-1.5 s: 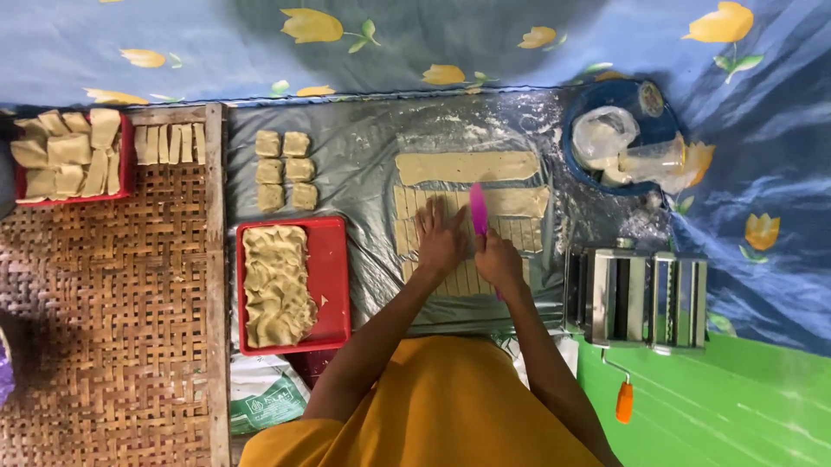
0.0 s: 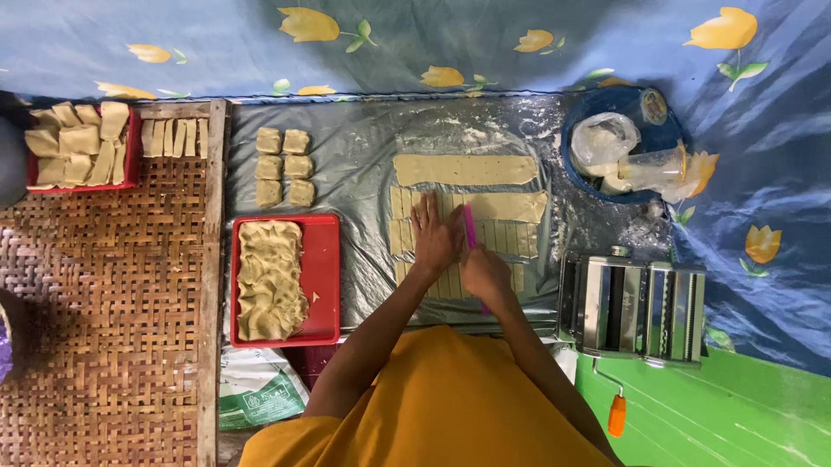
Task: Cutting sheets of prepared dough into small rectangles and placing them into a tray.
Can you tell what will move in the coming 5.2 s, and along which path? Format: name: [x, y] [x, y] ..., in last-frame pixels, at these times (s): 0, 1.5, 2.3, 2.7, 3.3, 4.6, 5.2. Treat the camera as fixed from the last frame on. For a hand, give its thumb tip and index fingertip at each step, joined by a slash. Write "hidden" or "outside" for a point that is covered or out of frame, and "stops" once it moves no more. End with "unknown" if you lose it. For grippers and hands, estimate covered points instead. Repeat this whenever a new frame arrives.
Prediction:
pink plastic spatula knife: [470, 236] [480, 220] [479, 229] [482, 239] [481, 229] [491, 222] [489, 230]
left hand: [462, 231]/[462, 208] [469, 237]/[471, 211] [469, 237]/[470, 210] [470, 236]/[471, 210] [469, 237]/[469, 211] [475, 240]/[478, 212] [476, 242]/[477, 211]
right hand: [468, 257]/[476, 260] [479, 235]/[485, 243] [472, 248]/[483, 254] [477, 258]/[488, 265] [477, 253]/[486, 257] [490, 237]/[497, 241] [483, 249]/[492, 255]

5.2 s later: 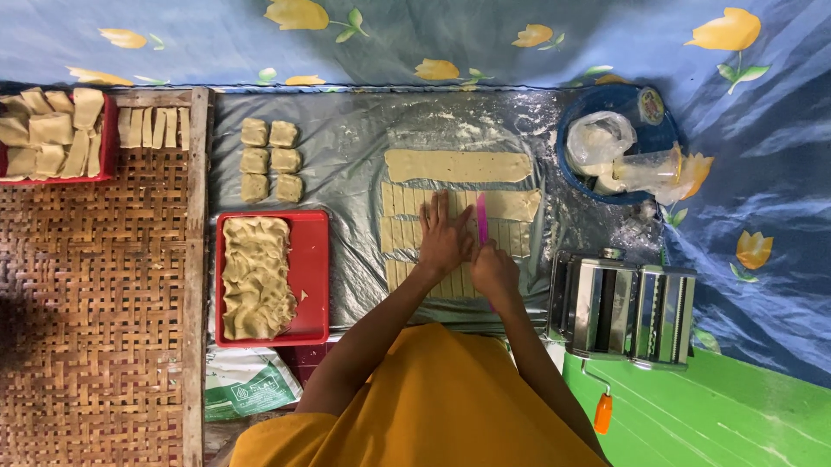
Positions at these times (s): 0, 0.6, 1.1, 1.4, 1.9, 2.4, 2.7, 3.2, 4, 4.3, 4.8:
pink plastic spatula knife: [483, 230] [485, 232] [494, 222] [495, 222] [493, 220] [493, 234] [496, 242] [494, 216] [502, 220] stops
left hand: [470, 241]/[471, 209] [471, 237]/[472, 210] [480, 239]/[482, 211] [481, 243]/[483, 211] [480, 242]/[483, 213] [482, 244]/[481, 214] [481, 240]/[481, 213] [480, 245]/[480, 214] [490, 242]/[494, 212] stops
right hand: [477, 248]/[486, 254] [482, 250]/[489, 257] [492, 238]/[499, 245] [494, 238]/[501, 242] [490, 238]/[496, 243] [486, 255]/[497, 258] [492, 261]/[501, 267] [490, 236]/[497, 239] stops

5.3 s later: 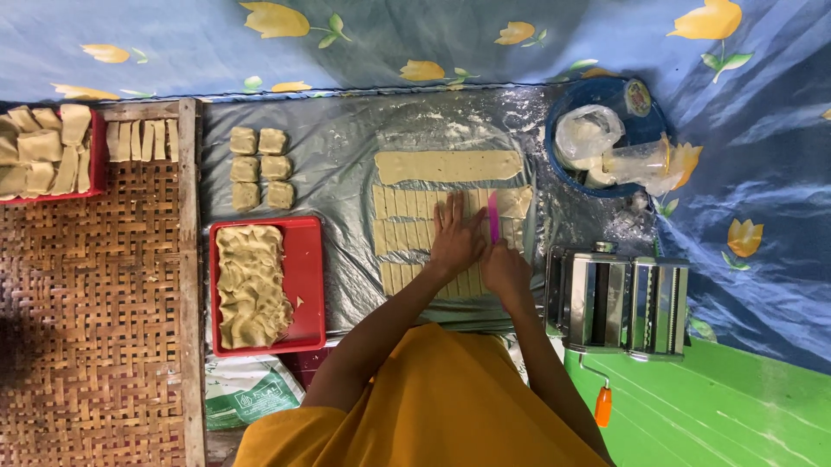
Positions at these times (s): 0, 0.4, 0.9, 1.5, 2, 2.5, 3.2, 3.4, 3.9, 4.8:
pink plastic spatula knife: [493, 228] [496, 241] [503, 217] [503, 217] [502, 217] [505, 237] [511, 213] [510, 213] [510, 216] [512, 235]
right hand: [489, 249]/[497, 252] [492, 261]/[500, 266] [500, 235]/[507, 243] [500, 233]/[506, 241] [496, 234]/[503, 242] [504, 256]/[509, 264] [508, 230]/[514, 240] [506, 233]/[513, 242] [506, 234]/[512, 240] [507, 251]/[514, 261]

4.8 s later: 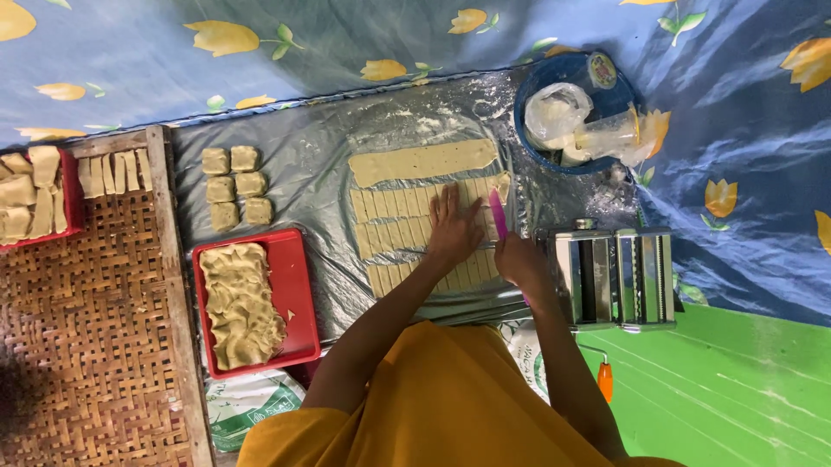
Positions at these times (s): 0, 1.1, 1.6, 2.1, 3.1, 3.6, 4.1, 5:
pink plastic spatula knife: [500, 224] [502, 203] [500, 199] [502, 211] [540, 249] [552, 248] [489, 234] [317, 280]
small floury dough scrap: hidden hidden hidden [505, 184] [508, 184] [510, 185] [317, 268] hidden
left hand: [480, 233]/[481, 202] [481, 233]/[482, 205] [485, 232]/[485, 203] [485, 230]/[482, 202] [508, 191]/[506, 172] [528, 181]/[526, 179] [327, 266]/[321, 258] [299, 319]/[286, 307]
right hand: [496, 242]/[505, 251] [500, 221]/[505, 226] [499, 218]/[506, 223] [501, 230]/[505, 239] [530, 276]/[534, 277] [542, 274]/[537, 281] [475, 264]/[476, 266] [328, 303]/[322, 309]

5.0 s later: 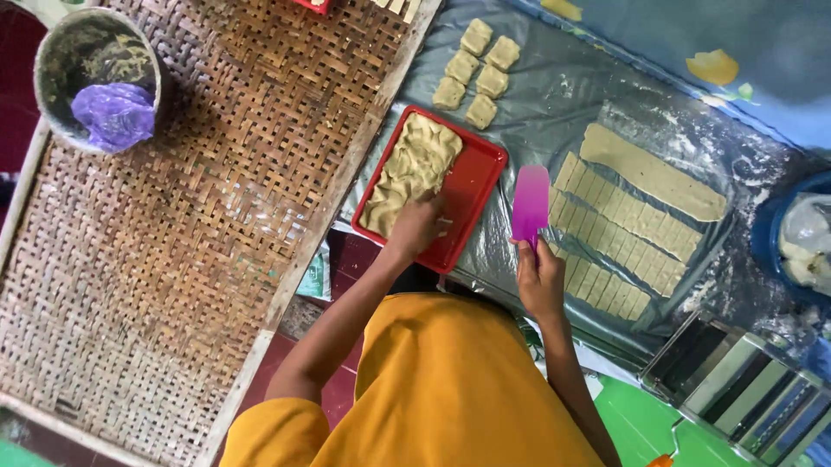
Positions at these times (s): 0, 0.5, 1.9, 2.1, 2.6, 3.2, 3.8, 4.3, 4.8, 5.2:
pink plastic spatula knife: [528, 218] [517, 227] [596, 197] [601, 173] [591, 158] [582, 166] [584, 184] [586, 170] [636, 178] [652, 234]
left hand: [445, 232]/[443, 214] [439, 237]/[442, 231] [448, 242]/[439, 245] [510, 235]/[504, 223] [547, 217]/[546, 209] [553, 218]/[554, 210] [552, 223]/[552, 211] [561, 218]/[565, 207] [563, 165]/[565, 159] [580, 143]/[584, 135]
right hand: [524, 244]/[509, 244] [513, 253]/[499, 252] [584, 213]/[582, 220] [594, 189]/[594, 195] [584, 175]/[583, 182] [568, 183]/[572, 191] [573, 200]/[575, 210] [574, 188]/[575, 198] [623, 200]/[612, 206] [644, 254]/[631, 267]

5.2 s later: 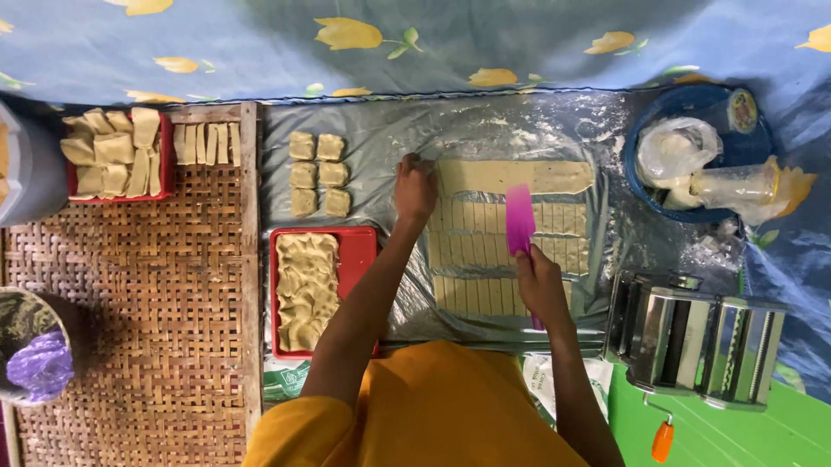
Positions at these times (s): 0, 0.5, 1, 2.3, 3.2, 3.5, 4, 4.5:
pink plastic spatula knife: [521, 231] [514, 227] [464, 227] [453, 212] [447, 189] [446, 189] [443, 188] [447, 199]
thin dough edge trimming: [432, 173] [427, 193] [320, 299] hidden hidden hidden hidden hidden
left hand: [433, 174]/[433, 165] [424, 191]/[424, 187] [333, 290]/[330, 288] [336, 308]/[329, 302] [411, 247]/[410, 237] [419, 215]/[424, 198] [432, 202]/[434, 177] [436, 203]/[436, 177]
right hand: [523, 252]/[520, 268] [516, 251]/[511, 265] [476, 250]/[472, 256] [456, 236]/[456, 240] [446, 209]/[455, 213] [443, 213]/[452, 216] [442, 213]/[450, 214] [441, 222]/[453, 225]

